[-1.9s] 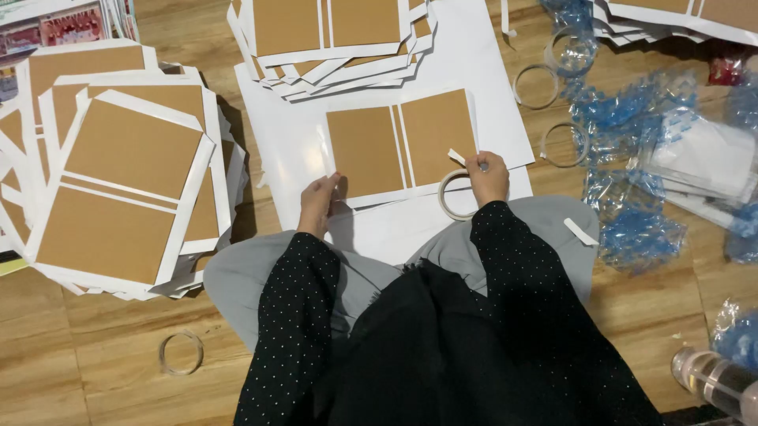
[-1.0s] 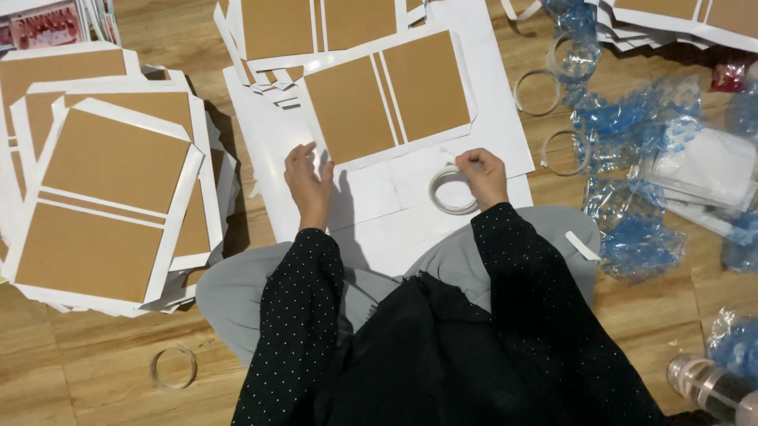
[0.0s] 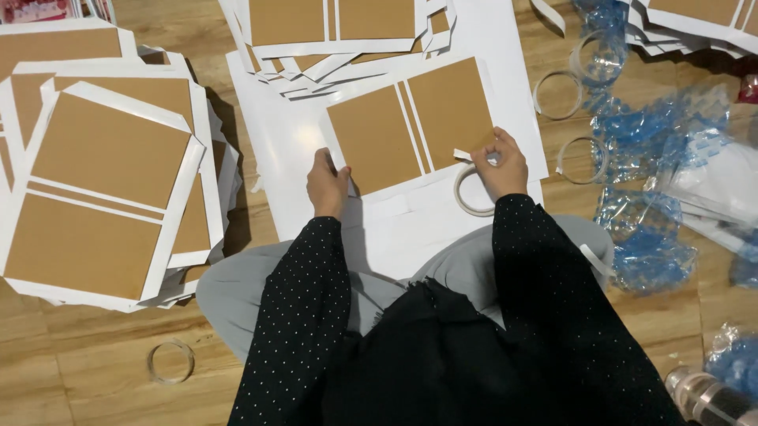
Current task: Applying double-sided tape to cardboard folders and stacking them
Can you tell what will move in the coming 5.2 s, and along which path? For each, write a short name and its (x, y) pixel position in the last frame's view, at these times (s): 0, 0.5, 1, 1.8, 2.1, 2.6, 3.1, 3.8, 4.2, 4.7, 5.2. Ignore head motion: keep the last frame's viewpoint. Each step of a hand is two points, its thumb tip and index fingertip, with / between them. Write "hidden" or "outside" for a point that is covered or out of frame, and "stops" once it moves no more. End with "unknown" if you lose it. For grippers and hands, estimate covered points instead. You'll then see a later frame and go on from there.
brown cardboard folder with white flaps: (412, 128) (404, 137) stops
roll of white double-sided tape: (478, 189) (435, 210) (391, 231) stops
left hand: (348, 169)/(329, 153) (355, 193)/(355, 183) (344, 205)/(346, 197) (343, 205)/(346, 197) (343, 205)/(345, 197) (343, 206)/(345, 198) (342, 206)/(345, 197) (343, 206)/(346, 197) (344, 206)/(347, 198) (343, 206)/(346, 197) (351, 209)/(346, 195)
right hand: (477, 153)/(482, 158) (411, 193)/(416, 192) (366, 210)/(371, 207) (367, 209)/(371, 206) stops

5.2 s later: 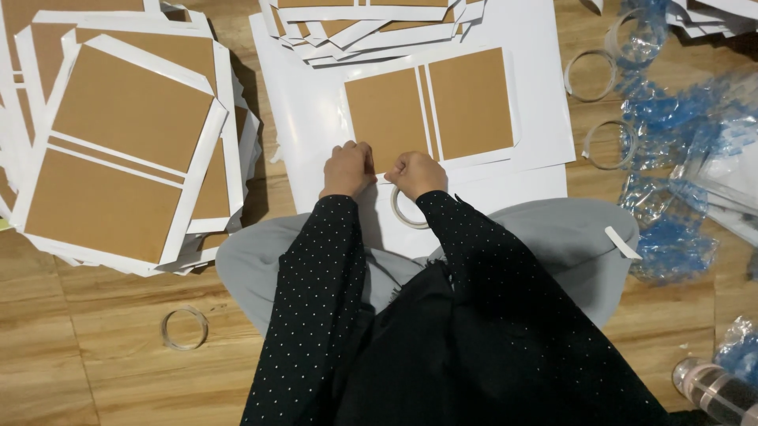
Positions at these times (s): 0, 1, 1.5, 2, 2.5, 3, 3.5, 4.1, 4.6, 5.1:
roll of white double-sided tape: (415, 204) (544, 168) (546, 173) (544, 174) (549, 172) (553, 171) hidden hidden (556, 165) (513, 183)
left hand: (371, 181)/(367, 166) (374, 181)/(363, 154) (373, 180)/(363, 156) (372, 180)/(365, 162) (362, 169)/(359, 157) (491, 207)/(478, 164) (427, 205)/(400, 173) (493, 181)/(509, 154) (491, 190)/(507, 155) (366, 162)/(340, 168)
right hand: (395, 176)/(395, 178) (515, 154)/(522, 150) (517, 154)/(522, 151) (517, 153)/(520, 152) (519, 147)/(520, 148) (518, 145)/(519, 144) (522, 146)/(520, 146) (514, 151)/(515, 144) (553, 104)/(569, 105) (492, 139)/(520, 130)

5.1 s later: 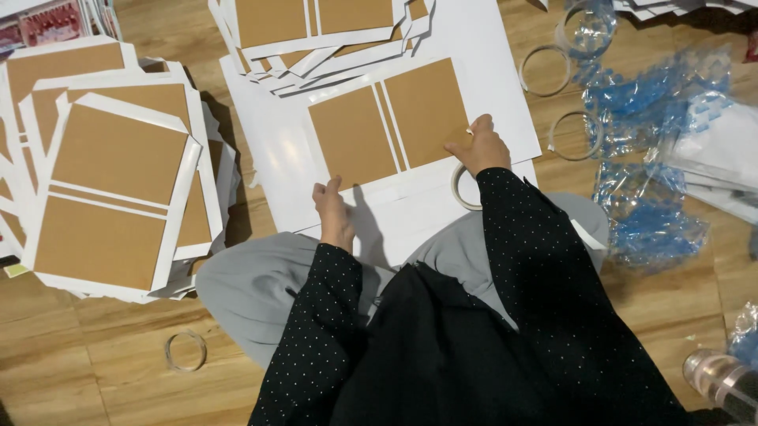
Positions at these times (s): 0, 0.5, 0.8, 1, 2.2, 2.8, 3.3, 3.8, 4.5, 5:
brown cardboard folder with white flaps: (390, 125) (386, 123) (386, 126) (386, 123) (349, 99) stops
roll of white double-sided tape: (475, 185) (478, 187) (477, 189) (476, 189) (437, 289) (409, 230) (416, 220) (405, 205) (390, 204) (389, 203)
left hand: (337, 179)/(317, 187) (331, 181)/(319, 183) (345, 172)/(326, 183) (356, 177)/(345, 179) (433, 259)/(440, 272) (394, 214)/(384, 194) (384, 213)/(384, 216) (334, 181)/(329, 175) (345, 187)/(341, 180) (346, 186)/(343, 181)
right hand: (448, 145)/(474, 133) (446, 151)/(470, 137) (445, 155)/(469, 140) (443, 156)/(465, 144) (466, 198)/(436, 242) (403, 213)/(403, 203) (397, 212)/(401, 203) (376, 191)/(380, 187) (362, 182)/(365, 183) (360, 184)/(363, 185)

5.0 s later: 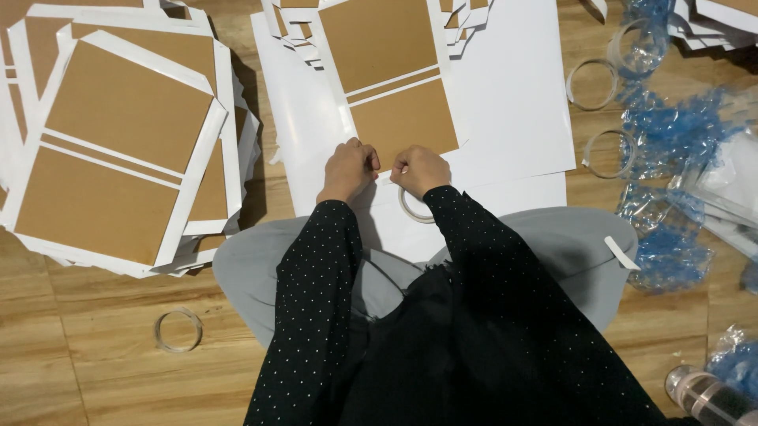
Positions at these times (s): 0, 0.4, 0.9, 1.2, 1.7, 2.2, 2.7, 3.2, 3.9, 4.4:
roll of white double-sided tape: (420, 199) (420, 199) (460, 186) (485, 178) (487, 181) (487, 180) (492, 177) (487, 182) stops
left hand: (375, 174)/(373, 169) (381, 179)/(375, 167) (376, 173)/(373, 154) (372, 173)/(371, 152) (381, 178)/(372, 152) (381, 177)/(372, 150) (381, 177)/(371, 152) (387, 163)/(393, 144) (433, 185)/(447, 159) (435, 186)/(451, 160)
right hand: (394, 175)/(396, 176) (397, 175)/(396, 175) (427, 164)/(436, 154) (452, 164)/(461, 156) (462, 158)/(465, 156) (471, 151)/(469, 155) (467, 147)/(468, 150) (463, 155)/(465, 154) (459, 157)/(461, 156) (476, 116)/(489, 119)

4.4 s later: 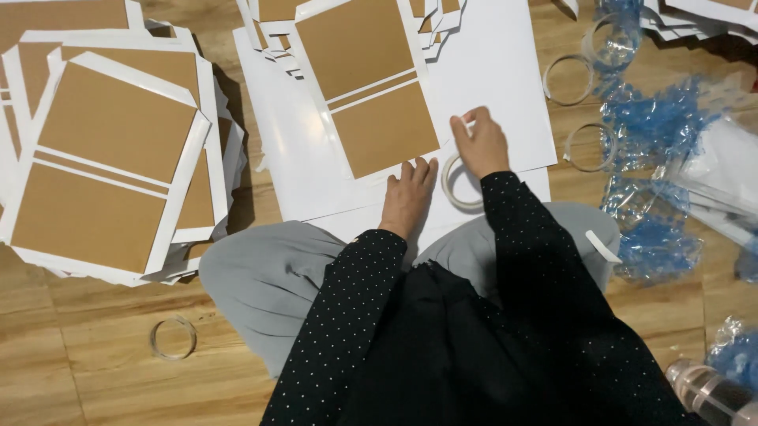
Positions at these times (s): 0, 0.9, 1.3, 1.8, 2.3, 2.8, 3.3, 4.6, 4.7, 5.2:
brown cardboard folder with white flaps: (372, 90) (372, 92) (155, 101) (105, 171) stops
roll of white double-sided tape: (467, 182) (452, 190) (454, 222) (410, 279) (471, 390) (436, 193) (444, 171) (526, 153) (517, 166) (449, 216)
brown cardboard folder with white flaps: hidden outside outside outside outside outside outside (398, 89) stops
left hand: (417, 189)/(432, 162) (346, 126)/(320, 112) (64, 129)/(21, 92) (410, 291)/(388, 230) (492, 419)/(475, 390) (431, 163)/(424, 158) (393, 44)/(393, 11) (471, 138)/(475, 135) (487, 143)/(485, 133) (426, 202)/(418, 205)
right hand: (452, 119)/(466, 121) (425, 154)/(448, 141) (432, 186)/(448, 173) (413, 246)/(424, 215) (442, 276)/(398, 270) (444, 181)/(439, 171) (452, 162)/(446, 158) (557, 146)/(547, 145) (553, 151)/(543, 152) (441, 201)/(442, 191)

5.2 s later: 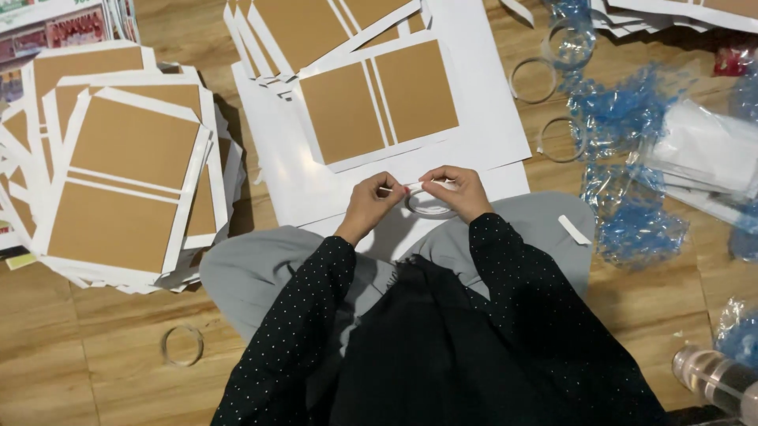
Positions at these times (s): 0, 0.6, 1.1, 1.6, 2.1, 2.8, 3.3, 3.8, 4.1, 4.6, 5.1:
roll of white double-sided tape: (431, 201) (424, 165) (449, 182) (399, 204) (397, 202) (456, 175) (502, 155) (513, 159) (516, 156) (514, 155) hidden
brown cardboard folder with white flaps: (379, 102) (383, 100) (406, 118) stops
left hand: (409, 189)/(402, 194) (324, 141)/(305, 135) (347, 160)/(322, 142) (357, 184)/(354, 176) (357, 186)/(352, 176) (358, 183)/(355, 163) (364, 187)/(355, 163) (366, 188)/(354, 162) (368, 189)/(354, 161) (366, 187)/(352, 162) (362, 185)/(353, 162)
right hand: (421, 186)/(422, 178) (409, 137)/(411, 133) (427, 160)/(432, 154) (374, 181)/(379, 181) (376, 182)/(379, 181) (385, 179)/(393, 167) (471, 146)/(479, 142) (487, 143)/(492, 144) (491, 140)/(494, 142) (493, 133)/(493, 139) (495, 133)/(495, 138)

